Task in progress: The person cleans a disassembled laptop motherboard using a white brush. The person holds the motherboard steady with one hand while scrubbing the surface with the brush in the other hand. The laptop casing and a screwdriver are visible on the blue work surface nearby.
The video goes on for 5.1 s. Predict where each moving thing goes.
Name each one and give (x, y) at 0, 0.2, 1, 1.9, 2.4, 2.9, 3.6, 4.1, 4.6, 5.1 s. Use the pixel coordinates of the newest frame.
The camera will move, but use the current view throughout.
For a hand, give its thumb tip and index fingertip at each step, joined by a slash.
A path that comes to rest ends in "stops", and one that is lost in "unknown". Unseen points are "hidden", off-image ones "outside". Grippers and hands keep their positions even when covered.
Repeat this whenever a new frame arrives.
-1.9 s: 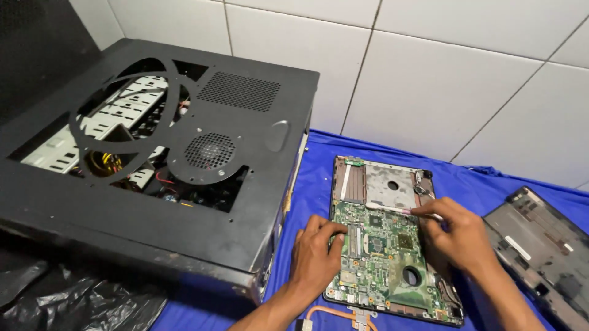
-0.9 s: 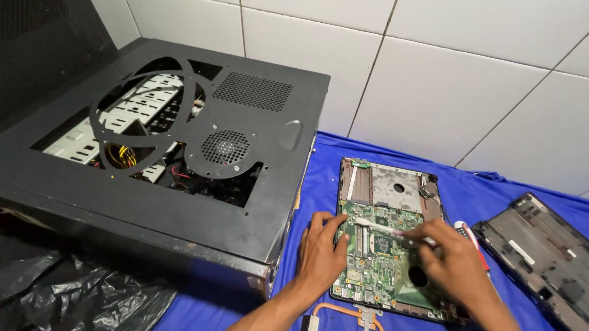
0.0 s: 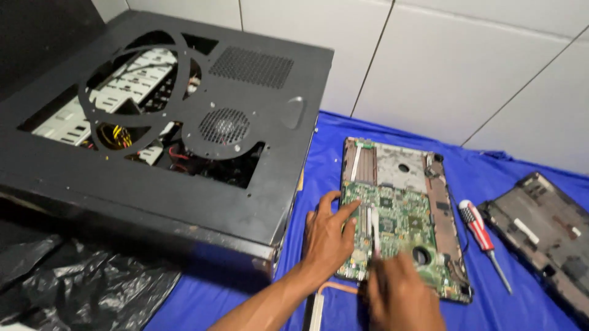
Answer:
white and pink toothbrush: (376, 246) (375, 251) (374, 264) (402, 241) (379, 235) (375, 240) (392, 198) (389, 193) (402, 193) (429, 199)
right hand: (371, 272)/(377, 265) (368, 281)/(374, 275) (369, 286)/(371, 283) (435, 258)/(414, 246) (386, 272)/(386, 252) (380, 272)/(390, 261) (414, 211)/(403, 199) (411, 205)/(399, 195) (423, 209)/(408, 195) (455, 212)/(440, 201)

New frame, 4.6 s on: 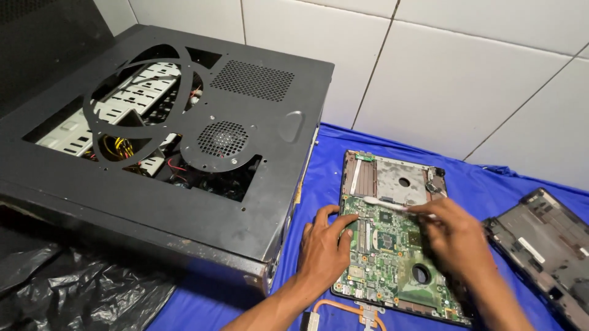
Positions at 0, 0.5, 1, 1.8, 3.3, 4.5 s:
white and pink toothbrush: (401, 208) (430, 215) (436, 240) (436, 259) (413, 264) (415, 264)
right hand: (424, 225)/(408, 210) (456, 229)/(440, 218) (463, 251)/(452, 242) (466, 263)/(452, 259) (441, 273)/(430, 268) (445, 274)/(429, 270)

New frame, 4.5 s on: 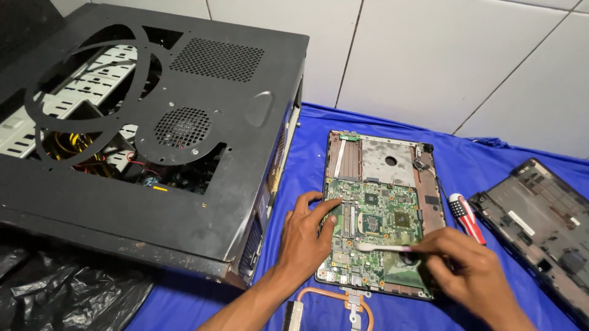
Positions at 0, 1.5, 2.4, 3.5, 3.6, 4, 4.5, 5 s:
white and pink toothbrush: (398, 248) (411, 254) (412, 243) (407, 243) (420, 239) (416, 251) (408, 254) (458, 218)
left hand: (331, 219)/(338, 200) (331, 216)/(339, 200) (332, 218)/(340, 199) (331, 219)/(339, 199) (332, 218)/(339, 199) (331, 218)/(340, 199) (331, 219)/(339, 199) (340, 230)/(332, 213)
right hand: (428, 257)/(412, 253) (420, 249)/(432, 250) (426, 247)/(436, 246) (423, 249)/(423, 246) (436, 246)/(437, 245) (433, 252)/(437, 254) (426, 253)/(428, 252) (476, 227)/(479, 224)

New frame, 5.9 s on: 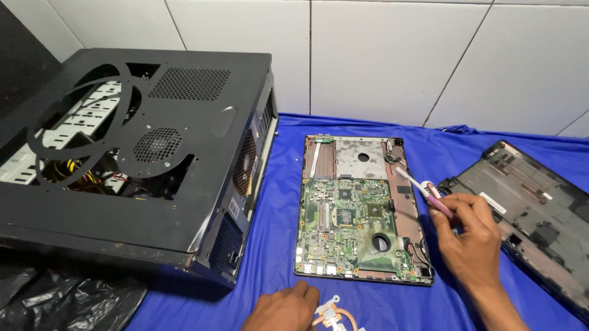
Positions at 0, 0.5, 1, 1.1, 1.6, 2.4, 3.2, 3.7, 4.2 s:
white and pink toothbrush: (425, 192) (397, 221) (379, 234) (392, 230) (396, 234) (371, 231) (323, 263) (317, 276) (355, 277)
copper pipe heatsink: (324, 316) (312, 308) stops
left hand: (318, 328)/(308, 307) (314, 270)/(314, 260) (328, 274)/(298, 212) (330, 273)/(299, 211) (326, 224)/(311, 190) (308, 214)/(309, 190) (294, 221)/(301, 195) (296, 225)/(301, 199) (298, 225)/(303, 199)
right hand: (436, 210)/(435, 201) (409, 225)/(414, 222) (388, 234)/(400, 232) (399, 230)/(413, 228) (404, 233)/(419, 233) (384, 235)/(389, 232) (321, 285)/(326, 275) (315, 293)/(317, 304) (354, 296)/(361, 294)

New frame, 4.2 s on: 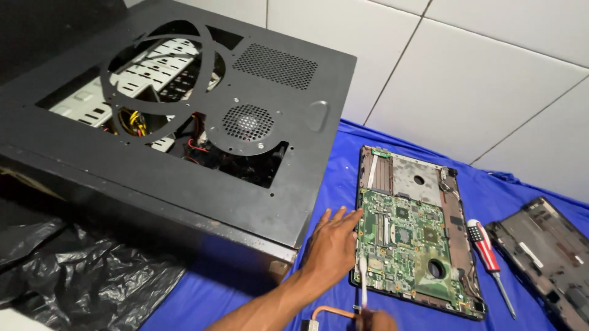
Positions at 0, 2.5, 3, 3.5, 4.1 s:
white and pink toothbrush: (364, 292) (409, 310) (393, 311) (439, 291) (428, 250)
right hand: (361, 311)/(367, 310) (406, 329)/outside outside/(392, 326) (459, 312)/(449, 297) (446, 259)/(437, 253)

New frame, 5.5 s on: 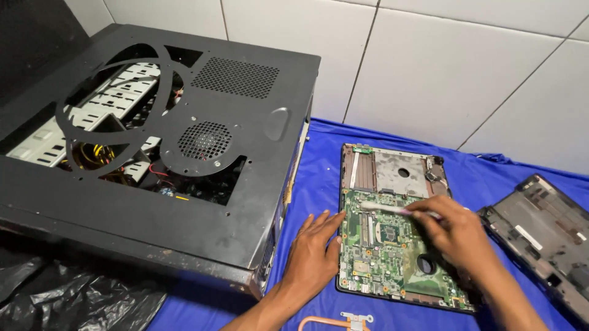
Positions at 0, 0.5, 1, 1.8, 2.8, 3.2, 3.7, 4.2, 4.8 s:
white and pink toothbrush: (398, 210) (396, 205) (404, 223) (386, 234) (407, 237) (425, 220) (420, 242) (446, 243) (431, 243)
right hand: (416, 218)/(408, 209) (413, 217)/(406, 206) (423, 241)/(413, 226) (386, 257)/(392, 246) (408, 258)/(414, 248) (424, 250)/(424, 252) (422, 280)/(424, 262) (468, 249)/(460, 240) (442, 235)/(450, 239)

